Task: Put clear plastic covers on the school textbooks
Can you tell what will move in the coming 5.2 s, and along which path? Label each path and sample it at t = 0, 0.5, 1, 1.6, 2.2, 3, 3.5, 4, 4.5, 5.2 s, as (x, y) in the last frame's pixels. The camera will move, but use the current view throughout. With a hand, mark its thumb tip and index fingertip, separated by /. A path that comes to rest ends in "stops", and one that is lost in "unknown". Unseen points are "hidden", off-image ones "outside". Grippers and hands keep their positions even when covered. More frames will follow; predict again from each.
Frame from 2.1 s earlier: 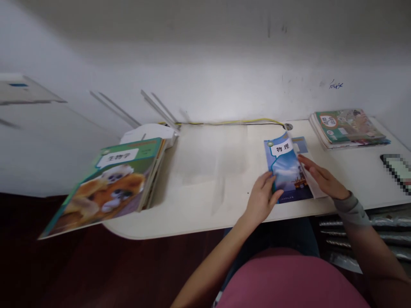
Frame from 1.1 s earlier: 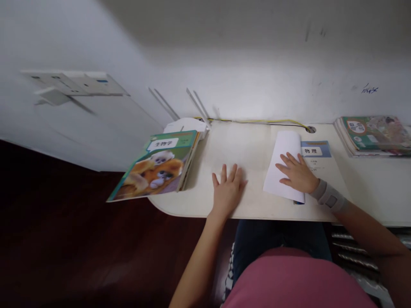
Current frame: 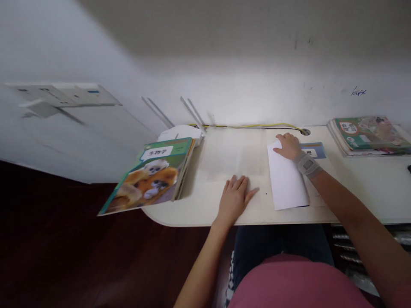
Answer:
blue physics textbook: (304, 175) (298, 172) stops
clear plastic book cover: (260, 169) (255, 171) (254, 171) (251, 173) (252, 173) (252, 177) (252, 178) (256, 173) (255, 174) (251, 169)
left hand: (253, 191)/(247, 178) (251, 190)/(246, 177) (270, 180)/(264, 167) (250, 167)/(249, 160) (249, 166)/(248, 159) (257, 171)/(251, 160) (264, 180)/(263, 169) (262, 184)/(266, 177) (262, 185)/(263, 177) (250, 180)/(258, 175)
right hand: (275, 148)/(276, 137) (275, 143)/(274, 137) (273, 143)/(272, 141) (270, 146)/(271, 143) (270, 147)/(269, 145) (271, 145)/(267, 141) (265, 193)/(265, 188) (270, 224)/(263, 199) (267, 230)/(262, 203) (267, 223)/(262, 197)

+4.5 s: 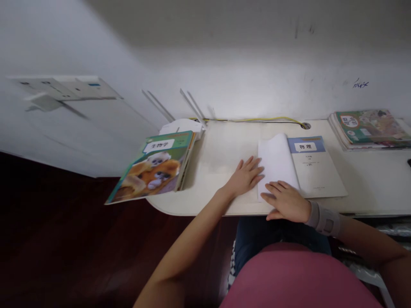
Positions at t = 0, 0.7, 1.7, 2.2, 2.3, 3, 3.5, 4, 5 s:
clear plastic book cover: (255, 167) (252, 162) (250, 169) (248, 171) (248, 171) (246, 171) (245, 172) (250, 173) (249, 171)
left hand: (262, 177)/(263, 170) (250, 173)/(258, 168) (263, 199)/(263, 187) (264, 201)/(264, 191) (262, 200)/(264, 191) (246, 194)/(246, 179) (222, 190)/(225, 181) (289, 200)/(285, 181) (281, 199)/(272, 182)
right hand: (267, 220)/(262, 195) (267, 213)/(262, 189) (266, 167)/(260, 162) (269, 146)/(257, 145) (267, 146)/(257, 145) (275, 173)/(279, 153) (278, 171)/(279, 154) (275, 166)/(277, 150) (299, 177)/(296, 162)

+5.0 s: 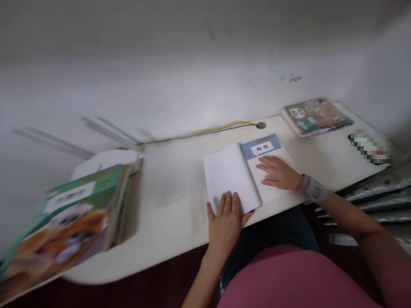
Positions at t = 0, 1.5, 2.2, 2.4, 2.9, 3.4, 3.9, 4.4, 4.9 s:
blue physics textbook: (250, 174) (248, 175) (257, 172) (266, 170) (273, 171) (272, 175) (273, 169) (267, 165) (266, 167)
clear plastic book cover: (205, 192) (207, 187) (215, 178) (226, 171) (273, 171) (272, 173) (273, 169) (267, 165) (266, 167)
left hand: (249, 211)/(236, 195) (223, 213)/(208, 197) (174, 208)/(165, 198) (190, 204)/(194, 174) (263, 167)/(252, 154) (244, 153)/(237, 161) (241, 145)/(241, 143) (256, 148)/(252, 145) (263, 162)/(257, 149)
right hand: (262, 182)/(256, 167) (229, 182)/(237, 161) (242, 220)/(241, 193) (261, 204)/(251, 185) (303, 168)/(300, 162) (301, 151)/(299, 154) (295, 146)/(293, 147) (283, 139)/(282, 142) (252, 160)/(250, 152)

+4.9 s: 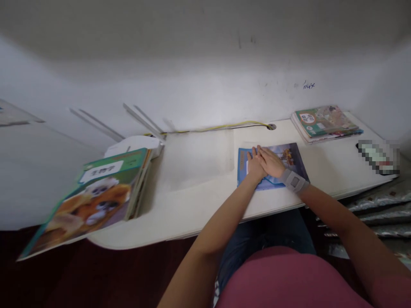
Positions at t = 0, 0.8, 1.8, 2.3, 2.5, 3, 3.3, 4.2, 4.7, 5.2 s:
blue physics textbook: (272, 166) (273, 167) (271, 164) (272, 165) (272, 167) (273, 168) (274, 167) (276, 173) (275, 173) (291, 119)
clear plastic book cover: (272, 166) (273, 167) (271, 164) (272, 165) (272, 167) (273, 168) (274, 167) (276, 173) (275, 173) (291, 119)
left hand: (269, 161)/(265, 149) (239, 148)/(237, 146) (246, 145)/(245, 147) (246, 143)/(243, 146) (254, 142)/(255, 139) (268, 146)/(265, 145) (262, 146)/(258, 147) (230, 193)/(232, 187) (247, 181)/(249, 179) (261, 134)/(263, 126)
right hand: (260, 157)/(259, 150) (293, 147)/(293, 140) (290, 148)/(287, 144) (289, 140)/(294, 147) (287, 142)/(293, 148) (274, 153)/(273, 146) (280, 155)/(281, 145) (283, 158)/(283, 148) (282, 159)/(282, 150) (288, 149)/(285, 151)

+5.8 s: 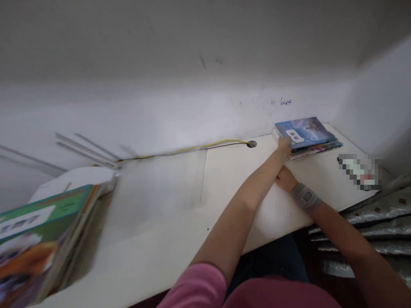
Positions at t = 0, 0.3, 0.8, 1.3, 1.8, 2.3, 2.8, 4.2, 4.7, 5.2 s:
clear plastic book cover: (159, 190) (159, 190) (163, 190) (161, 194) (190, 188) (226, 195) (232, 191) stops
green biology textbook with monkeys: (32, 248) (32, 248) (32, 248) (32, 248) (32, 248) (32, 248) outside (207, 193) (190, 205) (187, 208)
left hand: (293, 129)/(293, 130) (276, 141)/(277, 136) (194, 192)/(187, 187) (189, 224)/(196, 203) (166, 196)/(168, 176) (152, 252)/(150, 239) (46, 261)/(40, 244) (159, 214)/(169, 196) (136, 240)/(142, 227) (155, 239)/(144, 234)
right hand: (274, 175)/(268, 173) (274, 173)/(269, 173) (298, 152)/(302, 158) (235, 204)/(238, 206) (188, 218)/(205, 178) (278, 203)/(266, 196) (248, 226)/(242, 208) (255, 217)/(251, 202) (256, 218)/(251, 202) (210, 266)/(205, 238)

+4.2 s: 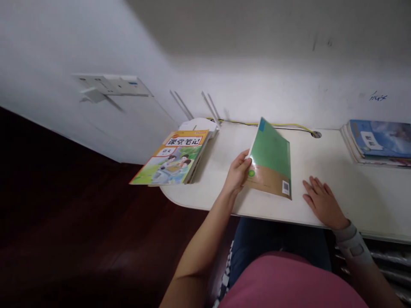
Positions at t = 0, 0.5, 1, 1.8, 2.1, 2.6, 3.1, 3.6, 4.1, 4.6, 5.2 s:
clear plastic book cover: (295, 171) (295, 171) (295, 171) (295, 171) (295, 171) (295, 171) (295, 171) (295, 171) (295, 171) (295, 171) (309, 173)
green biology textbook with monkeys: (270, 161) (249, 166) (249, 166) (249, 165) (250, 164) (250, 164) (247, 164) (247, 164) (266, 165) (262, 169) (264, 168)
left hand: (252, 158)/(254, 150) (226, 171)/(227, 165) (235, 176)/(227, 171) (242, 179)/(230, 173) (242, 179)/(231, 173) (243, 177)/(231, 164) (240, 189)/(220, 183) (238, 191)/(225, 183) (292, 187)/(298, 171) (289, 194)/(297, 187) (295, 197)/(302, 192)
right hand: (306, 196)/(304, 183) (307, 197)/(305, 183) (267, 212)/(266, 192) (265, 213)/(264, 193) (264, 213)/(264, 192) (265, 212)/(265, 191) (264, 215)/(262, 194) (263, 216)/(261, 194) (306, 200)/(307, 189) (307, 203)/(306, 191) (309, 203)/(309, 186)

